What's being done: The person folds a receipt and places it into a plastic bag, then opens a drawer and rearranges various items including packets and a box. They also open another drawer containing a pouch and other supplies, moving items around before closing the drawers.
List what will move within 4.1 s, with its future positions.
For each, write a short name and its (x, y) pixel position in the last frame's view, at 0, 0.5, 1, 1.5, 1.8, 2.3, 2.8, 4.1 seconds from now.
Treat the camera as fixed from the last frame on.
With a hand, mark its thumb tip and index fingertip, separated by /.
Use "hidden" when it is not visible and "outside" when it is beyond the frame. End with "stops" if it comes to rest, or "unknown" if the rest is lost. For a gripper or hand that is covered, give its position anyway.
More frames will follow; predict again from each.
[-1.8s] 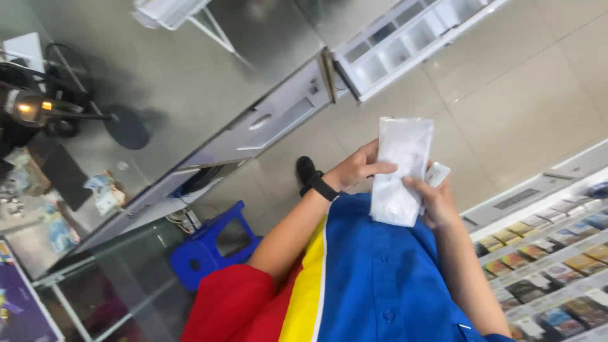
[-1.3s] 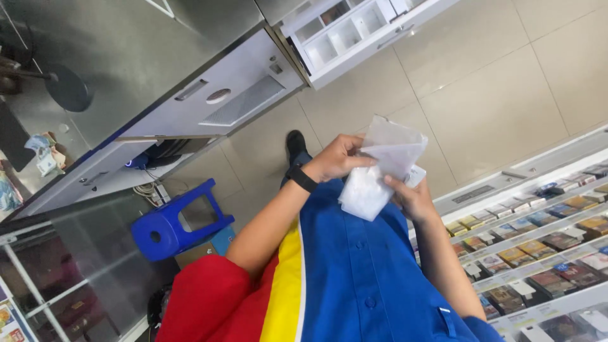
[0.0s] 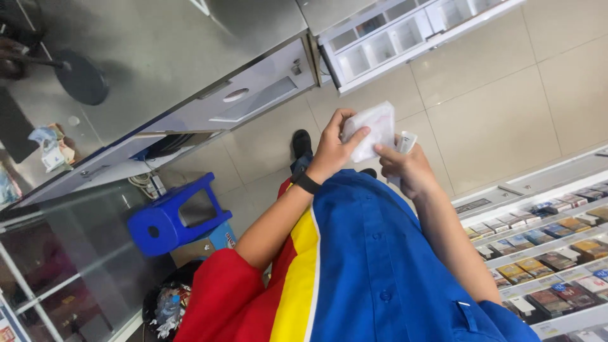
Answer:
translucent white plastic bag: (371, 131) (402, 144) (402, 145) (353, 166) (343, 167) (346, 176) (338, 173) (599, 153)
folded paper receipt: (405, 145) (439, 154) (436, 161) (392, 157) (377, 154) (379, 171) (381, 166) outside
white drawer with green booklet and packets: (217, 87) (228, 95) (230, 100) (229, 129) stops
left hand: (366, 130)/(357, 116) (231, 92)/(231, 91) (240, 107)/(232, 106) (314, 166)/(318, 148) (334, 170)/(330, 151) (334, 171)/(332, 157) (325, 164)/(333, 151) (601, 155)/(597, 136)
right hand: (375, 145)/(380, 143) (408, 149)/(416, 152) (409, 154)/(417, 155) (365, 164)/(364, 156) (352, 171)/(349, 151) (358, 186)/(352, 168) (354, 171)/(349, 168) (602, 163)/(591, 165)

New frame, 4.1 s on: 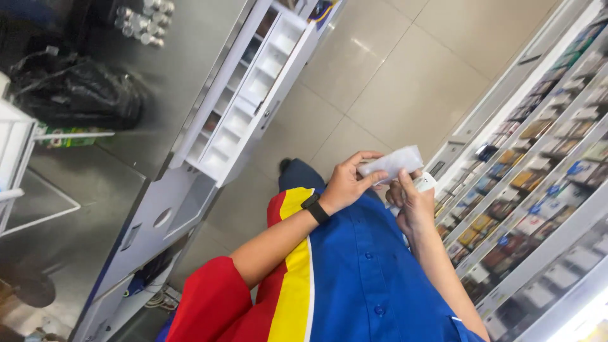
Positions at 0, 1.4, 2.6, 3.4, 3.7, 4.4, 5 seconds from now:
translucent white plastic bag: (391, 164) outside outside outside outside outside (413, 94)
folded paper receipt: (425, 183) outside outside outside outside outside (431, 66)
green rubber band: hidden hidden hidden hidden outside outside (419, 100)
left hand: (384, 173)/(381, 153) outside outside/(311, 1) outside outside outside (428, 111)/(384, 96)
right hand: (401, 169)/(401, 170) outside outside outside outside outside (423, 84)/(415, 86)

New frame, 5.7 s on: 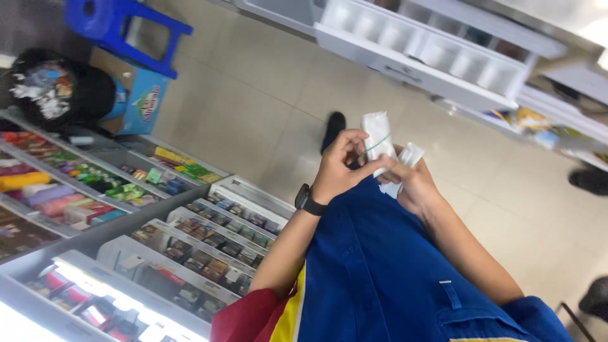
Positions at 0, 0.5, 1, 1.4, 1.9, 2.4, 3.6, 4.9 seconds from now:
translucent white plastic bag: (378, 141) (369, 15) (362, 5) outside (308, 68) (319, 76) outside outside
folded paper receipt: (409, 158) (388, 43) (354, 38) (275, 17) (316, 84) (329, 99) outside (274, 4)
green rubber band: (378, 143) (293, 45) outside outside (309, 69) (320, 76) hidden outside
left hand: (381, 161)/(363, 133) (271, 41)/(254, 37) outside outside outside outside (239, 30)/(252, 15) outside
right hand: (378, 157)/(378, 149) (370, 25)/(376, 32) (352, 17)/(355, 25) outside (307, 89)/(321, 73) (320, 90)/(331, 88) outside (267, 4)/outside

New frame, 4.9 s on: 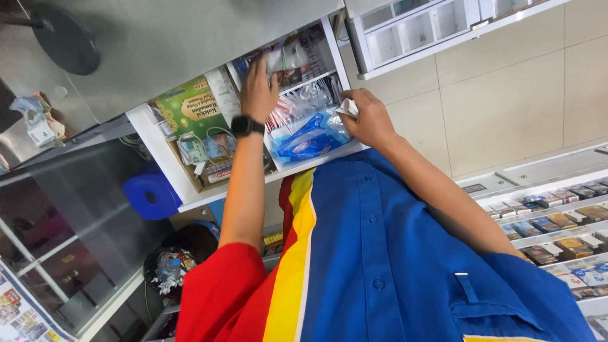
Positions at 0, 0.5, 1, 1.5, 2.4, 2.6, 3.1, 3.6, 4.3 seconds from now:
translucent white plastic bag: (283, 59) (285, 68) (291, 82) (302, 130) (307, 143) (309, 139) (316, 137) stops
folded paper receipt: (348, 108) (357, 112) (345, 119) (330, 120) (349, 123) (351, 127) (348, 112) (301, 99) (288, 70)
green rubber band: (283, 59) (281, 70) (287, 97) (295, 129) hidden hidden hidden hidden hidden
dark brown card packets: (296, 68) (296, 68) (304, 71) (297, 97) (308, 112) (309, 110) (304, 86) (268, 68) (267, 57)
left hand: (275, 75)/(270, 55) (288, 87)/(267, 62) (281, 92)/(274, 79) (278, 124)/(295, 111) (308, 161)/(296, 154) (313, 164)/(296, 148) (286, 78)/(293, 51) (277, 82)/(285, 63) (280, 94)/(283, 73)
right hand: (341, 113)/(341, 95) (350, 117)/(352, 99) (344, 124)/(342, 107) (325, 128)/(315, 105) (339, 126)/(342, 115) (346, 129)/(348, 116) (341, 104)/(345, 97) (307, 98)/(302, 74) (291, 76)/(293, 46)

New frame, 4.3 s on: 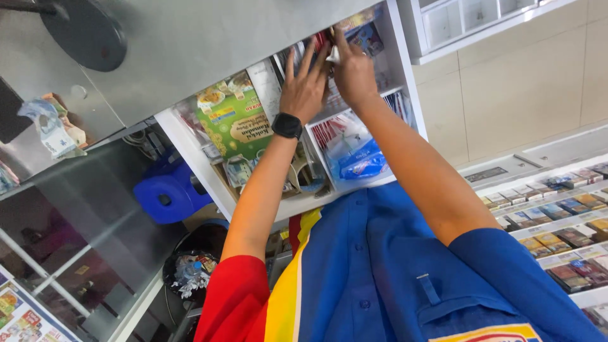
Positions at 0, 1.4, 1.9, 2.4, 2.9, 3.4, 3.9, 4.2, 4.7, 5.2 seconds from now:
folded paper receipt: (333, 55) (425, 135) (430, 130) stops
blue patterned card packets: (366, 42) (366, 42) (366, 62) (376, 85) (351, 44) (363, 31) (379, 11) (373, 12) (369, 22) (369, 32)
left hand: (326, 82)/(331, 59) (336, 77)/(325, 76) (347, 83)/(331, 79) (349, 100)/(341, 107) (333, 66)/(327, 79) (335, 51)/(321, 32) (337, 39)/(323, 22) (337, 32)/(320, 10) (328, 37)/(318, 12) (326, 47)/(318, 12)
right hand: (335, 63)/(342, 27) (413, 136)/(413, 126) (425, 135)/(421, 129) (422, 136)/(417, 126) (426, 135)/(422, 126) stops

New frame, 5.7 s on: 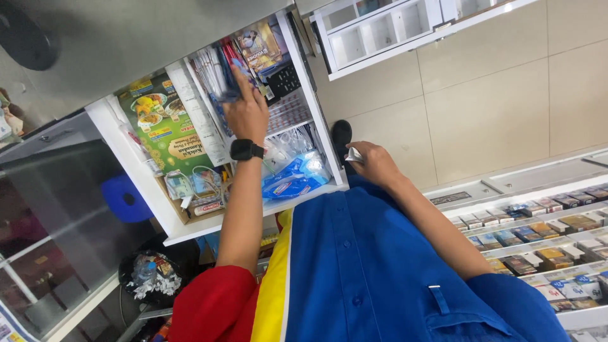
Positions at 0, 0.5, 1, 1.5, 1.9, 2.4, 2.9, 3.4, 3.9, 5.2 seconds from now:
folded paper receipt: (353, 155) (353, 154) (357, 157) (351, 157) (334, 162) stops
blue patterned card packets: (251, 68) (257, 72) (260, 78) (266, 92) (266, 91) (265, 90) (262, 85) (263, 83) (260, 79) hidden
left hand: (256, 89)/(235, 66) (268, 95)/(250, 72) (266, 93)/(248, 78) (289, 113)/(244, 88) (286, 104)/(244, 86) (276, 105)/(274, 114) (270, 94)/(272, 104) (271, 88)/(275, 97) (268, 84)/(279, 95) (280, 66)/(241, 43)
right hand: (350, 158)/(347, 145) (352, 160)/(347, 146) (356, 164)/(351, 151) (349, 162)/(343, 150) (331, 164)/(332, 136) (334, 166)/(331, 139) (333, 167)/(332, 138) (334, 169)/(333, 139) (333, 166)/(331, 138) (331, 172)/(332, 138)

